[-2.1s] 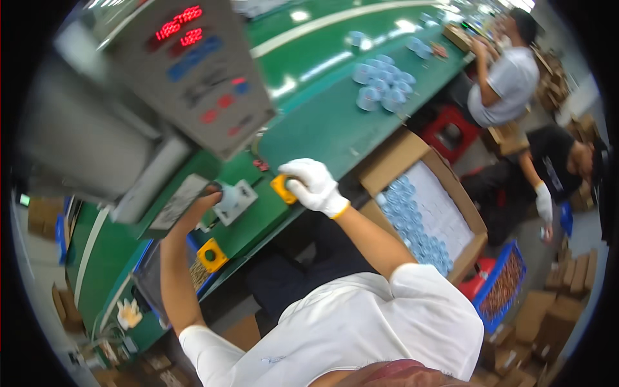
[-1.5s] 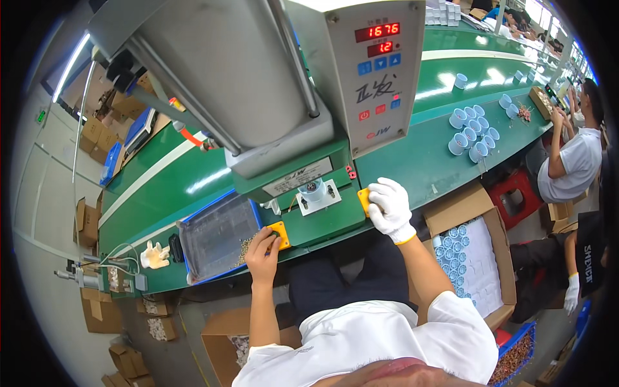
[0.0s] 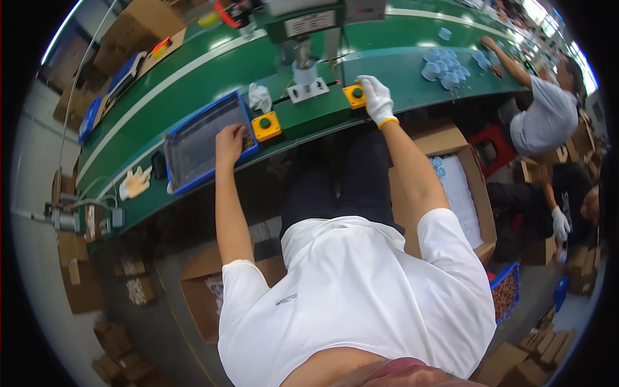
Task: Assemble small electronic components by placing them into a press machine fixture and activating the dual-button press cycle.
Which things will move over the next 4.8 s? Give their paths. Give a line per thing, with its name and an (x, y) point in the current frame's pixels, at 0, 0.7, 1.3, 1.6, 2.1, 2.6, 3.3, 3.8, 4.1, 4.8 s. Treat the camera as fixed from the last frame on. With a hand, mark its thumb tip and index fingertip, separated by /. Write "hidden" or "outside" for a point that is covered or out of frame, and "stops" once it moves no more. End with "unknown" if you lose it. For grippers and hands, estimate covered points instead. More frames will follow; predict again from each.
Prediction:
left hand: (244, 127)/(243, 125) (265, 135)/(263, 130) (265, 135)/(263, 130) (256, 124)/(254, 124) (239, 127)/(236, 136) (237, 136)/(237, 133) (239, 135)/(238, 133) (244, 128)/(244, 127) (239, 136)/(238, 134) (242, 130)/(240, 128)
right hand: (364, 80)/(359, 78) (364, 91)/(363, 89) (351, 96)/(355, 95) (354, 95)/(357, 89) (356, 99)/(358, 91) (356, 98)/(357, 91) (290, 75)/(300, 61) (363, 33)/(374, 30) (412, 59)/(424, 53) (301, 86)/(307, 62)

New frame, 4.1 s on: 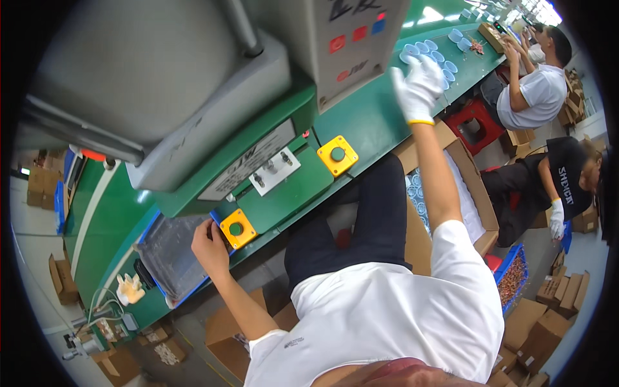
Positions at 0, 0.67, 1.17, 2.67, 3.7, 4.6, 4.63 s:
left hand: (212, 223)/(211, 220) (213, 218)/(211, 214) (212, 218)/(210, 214) (232, 231)/(233, 224) (239, 198)/(235, 196) (252, 156)/(242, 150) (252, 157)/(243, 150)
right hand: (395, 70)/(409, 59) (266, 174)/(264, 139) (257, 167)/(266, 140) (340, 161)/(340, 153) (338, 145)/(333, 137) (331, 142)/(324, 136) (332, 143)/(325, 136)

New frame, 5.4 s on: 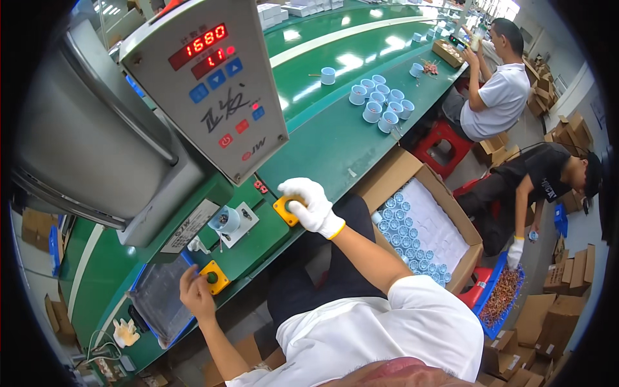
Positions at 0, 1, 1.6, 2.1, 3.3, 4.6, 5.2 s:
left hand: (205, 277)/(203, 276) (198, 278)/(196, 276) (194, 278)/(192, 279) (193, 275)/(192, 276) (188, 273)/(189, 278) (201, 272)/(203, 275) (205, 259)/(203, 257)
right hand: (289, 205)/(288, 197) (290, 197)/(286, 186) (230, 220)/(224, 198) (265, 114)/(269, 108) (222, 232)/(214, 207) (295, 192)/(290, 186) (294, 182)/(287, 180)

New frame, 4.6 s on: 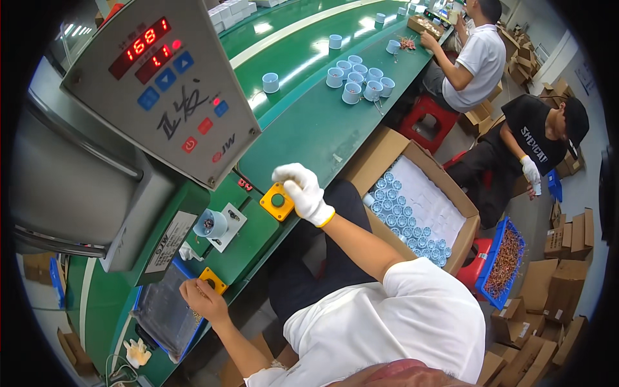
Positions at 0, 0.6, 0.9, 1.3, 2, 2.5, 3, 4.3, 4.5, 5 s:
light blue plastic cup housing: (211, 224) (211, 224) (211, 224) (211, 224) (211, 224) (211, 224) (211, 224) (240, 178) (278, 116) (267, 103)
left hand: (199, 279)/(201, 281) (201, 265)/(199, 263) (202, 268)/(200, 266) (198, 234)/(193, 232) (193, 238)/(189, 232) (207, 283)/(203, 282) (194, 287)/(191, 285) (192, 275)/(187, 271) (192, 276)/(189, 273) (197, 281)/(194, 279)
right hand: (283, 183)/(277, 178) (282, 173)/(274, 172) (280, 178)/(274, 175) (275, 191)/(272, 183) (281, 195)/(277, 189) (273, 204)/(273, 201) (274, 189)/(266, 185) (214, 180)/(232, 147) (274, 106)/(287, 103) (252, 104)/(254, 93)

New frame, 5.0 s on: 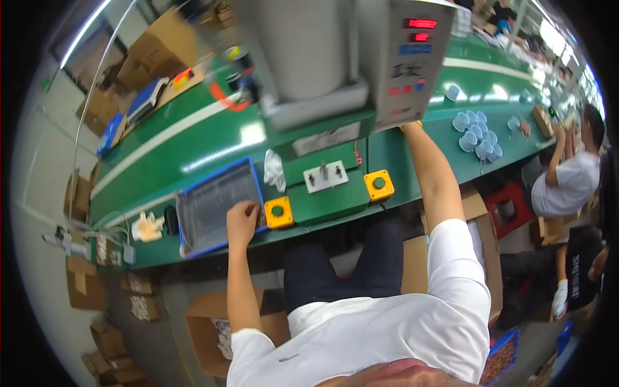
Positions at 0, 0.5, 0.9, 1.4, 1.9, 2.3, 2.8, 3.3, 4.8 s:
light blue plastic cup housing: (514, 124) (514, 124) (505, 113) (500, 106) (503, 113) (502, 112) (500, 114) (469, 110) (454, 92)
left hand: (255, 208)/(253, 206) (227, 218)/(226, 216) (207, 227)/(207, 223) (209, 226)/(210, 221) (207, 226)/(208, 221) (206, 227)/(207, 221) (216, 221)/(214, 218) (235, 208)/(233, 206) (236, 209)/(233, 207)
right hand: (383, 100)/(388, 93) (509, 123)/(517, 122) (504, 116)/(508, 116) (500, 114)/(505, 109) (499, 113)/(506, 107) (496, 114)/(505, 108) (495, 115)/(504, 108) (459, 114)/(476, 100) (416, 104)/(425, 92)

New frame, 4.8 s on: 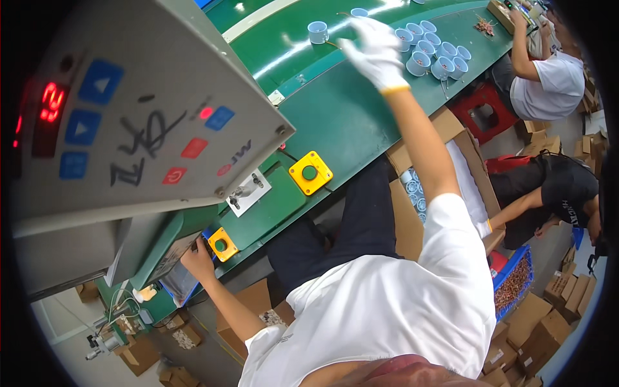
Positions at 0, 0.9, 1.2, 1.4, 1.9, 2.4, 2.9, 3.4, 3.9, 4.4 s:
light blue plastic cup housing: (418, 64) (227, 189) (222, 185) (226, 198) stops
left hand: (196, 233)/(194, 232) (198, 226)/(198, 226) (198, 228)/(196, 228) (226, 235)/(222, 235) (218, 230)/(217, 230) (210, 215)/(211, 215) (219, 214)/(216, 212) (212, 189)/(204, 184) (234, 176)/(225, 169) (226, 234)/(220, 234)
right hand: (346, 42)/(355, 22) (226, 201)/(217, 167) (225, 197)/(227, 166) (284, 184)/(287, 164) (315, 177)/(311, 170) (327, 135)/(311, 129) (322, 139)/(309, 135) (319, 149)/(312, 139) (319, 147)/(310, 139) (310, 168)/(310, 165)

